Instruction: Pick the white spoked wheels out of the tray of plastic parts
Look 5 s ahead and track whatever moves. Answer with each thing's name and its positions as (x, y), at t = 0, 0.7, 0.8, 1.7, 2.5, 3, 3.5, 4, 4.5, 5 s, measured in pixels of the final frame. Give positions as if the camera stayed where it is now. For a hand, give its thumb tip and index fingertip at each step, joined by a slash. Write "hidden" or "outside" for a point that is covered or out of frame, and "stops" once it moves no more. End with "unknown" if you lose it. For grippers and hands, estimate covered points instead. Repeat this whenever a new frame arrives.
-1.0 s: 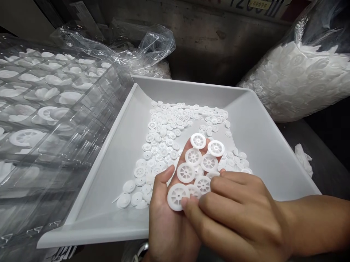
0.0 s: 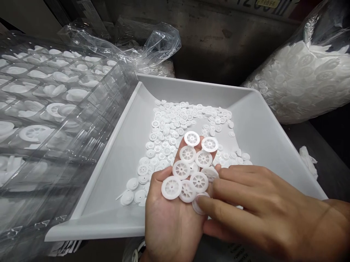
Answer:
white spoked wheel: (200, 203) (199, 198) (197, 199) (192, 208) (191, 212) (192, 213) (193, 211) (192, 211) (187, 209) (245, 164)
left hand: (176, 160)/(191, 140) (178, 167)/(184, 142) (176, 166)/(183, 143) (174, 162)/(181, 141) (172, 163)/(177, 142) (168, 163)/(176, 143) (169, 163)/(175, 142) (170, 163)/(177, 142) (167, 162)/(180, 141) (167, 158)/(179, 138)
right hand: (207, 219)/(201, 209) (208, 199)/(197, 192) (207, 200)/(200, 196) (209, 213)/(208, 219) (210, 229)/(193, 217) (211, 232)/(194, 224) (209, 240)/(197, 221) (208, 235)/(196, 227) (203, 218)/(184, 200) (257, 168)/(247, 173)

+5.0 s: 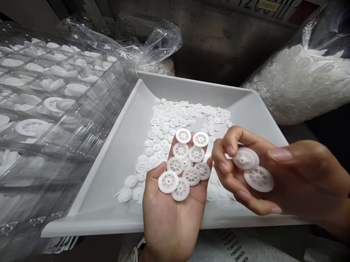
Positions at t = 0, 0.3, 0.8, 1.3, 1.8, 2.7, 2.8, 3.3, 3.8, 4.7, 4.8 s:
left hand: (168, 154)/(179, 135) (167, 156)/(176, 137) (170, 158)/(178, 138) (174, 159)/(179, 137) (172, 159)/(175, 139) (172, 156)/(176, 137) (171, 157)/(173, 138) (168, 155)/(172, 139) (167, 158)/(174, 140) (164, 157)/(168, 139) (165, 158)/(169, 140)
right hand: (258, 162)/(248, 167) (208, 183)/(210, 184) (200, 195)/(194, 171) (201, 194)/(195, 170) (201, 203)/(196, 185) (221, 191)/(234, 191) (218, 192)/(219, 182) (206, 188)/(210, 167) (208, 187)/(209, 170) (208, 187)/(210, 165) (209, 189)/(209, 165)

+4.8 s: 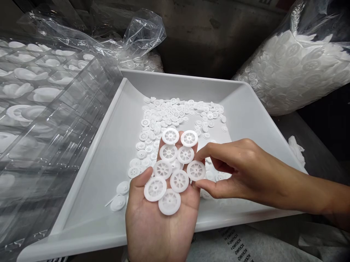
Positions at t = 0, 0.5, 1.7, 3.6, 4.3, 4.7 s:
handful of white spoked wheels: (174, 170) (174, 171) (173, 171) hidden (177, 175) (181, 177)
right hand: (199, 193)/(200, 166) (199, 192)/(198, 168) (196, 191)/(196, 161) (226, 130)/(221, 119) (194, 184)/(180, 124) (192, 188)/(177, 137)

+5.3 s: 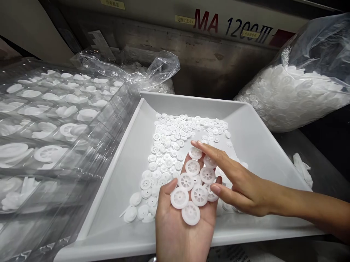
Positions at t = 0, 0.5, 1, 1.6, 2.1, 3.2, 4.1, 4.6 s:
left hand: (180, 177)/(184, 157) (184, 178)/(188, 156) (185, 181)/(190, 156) (184, 178)/(195, 156) (188, 185)/(197, 160) (186, 182)/(194, 163) (183, 179)/(183, 156) (184, 181)/(189, 157)
right hand: (210, 191)/(198, 146) (205, 200)/(192, 180) (207, 202)/(193, 181) (205, 221)/(191, 204) (209, 230)/(195, 218) (208, 244)/(194, 220) (210, 200)/(212, 197) (210, 206)/(214, 203)

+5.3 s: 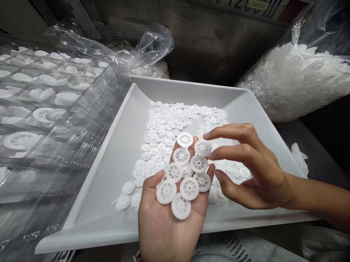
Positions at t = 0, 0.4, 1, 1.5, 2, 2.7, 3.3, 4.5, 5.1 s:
right hand: (217, 169)/(211, 162) (218, 162)/(206, 131) (223, 147)/(203, 125) (210, 150)/(194, 130) (205, 156)/(193, 134) (209, 161)/(195, 132) (208, 164)/(196, 131) (208, 168)/(195, 133) (208, 166)/(196, 129)

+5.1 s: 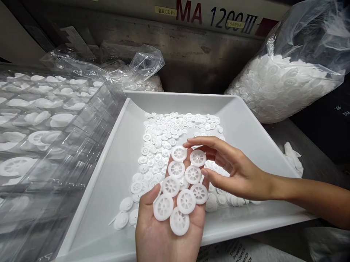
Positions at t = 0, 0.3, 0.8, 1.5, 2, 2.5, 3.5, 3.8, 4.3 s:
left hand: (163, 180)/(164, 159) (162, 181)/(162, 159) (163, 181)/(163, 158) (165, 182)/(165, 157) (164, 186)/(165, 161) (169, 189)/(168, 160) (167, 189)/(168, 162) (164, 188)/(166, 160) (167, 165)/(175, 143)
right hand: (202, 176)/(188, 142) (202, 175)/(188, 142) (201, 173)/(188, 142) (201, 173)/(188, 141) (202, 175)/(189, 142) (203, 188)/(186, 173) (204, 180)/(188, 156) (205, 177)/(189, 146) (213, 173)/(189, 139)

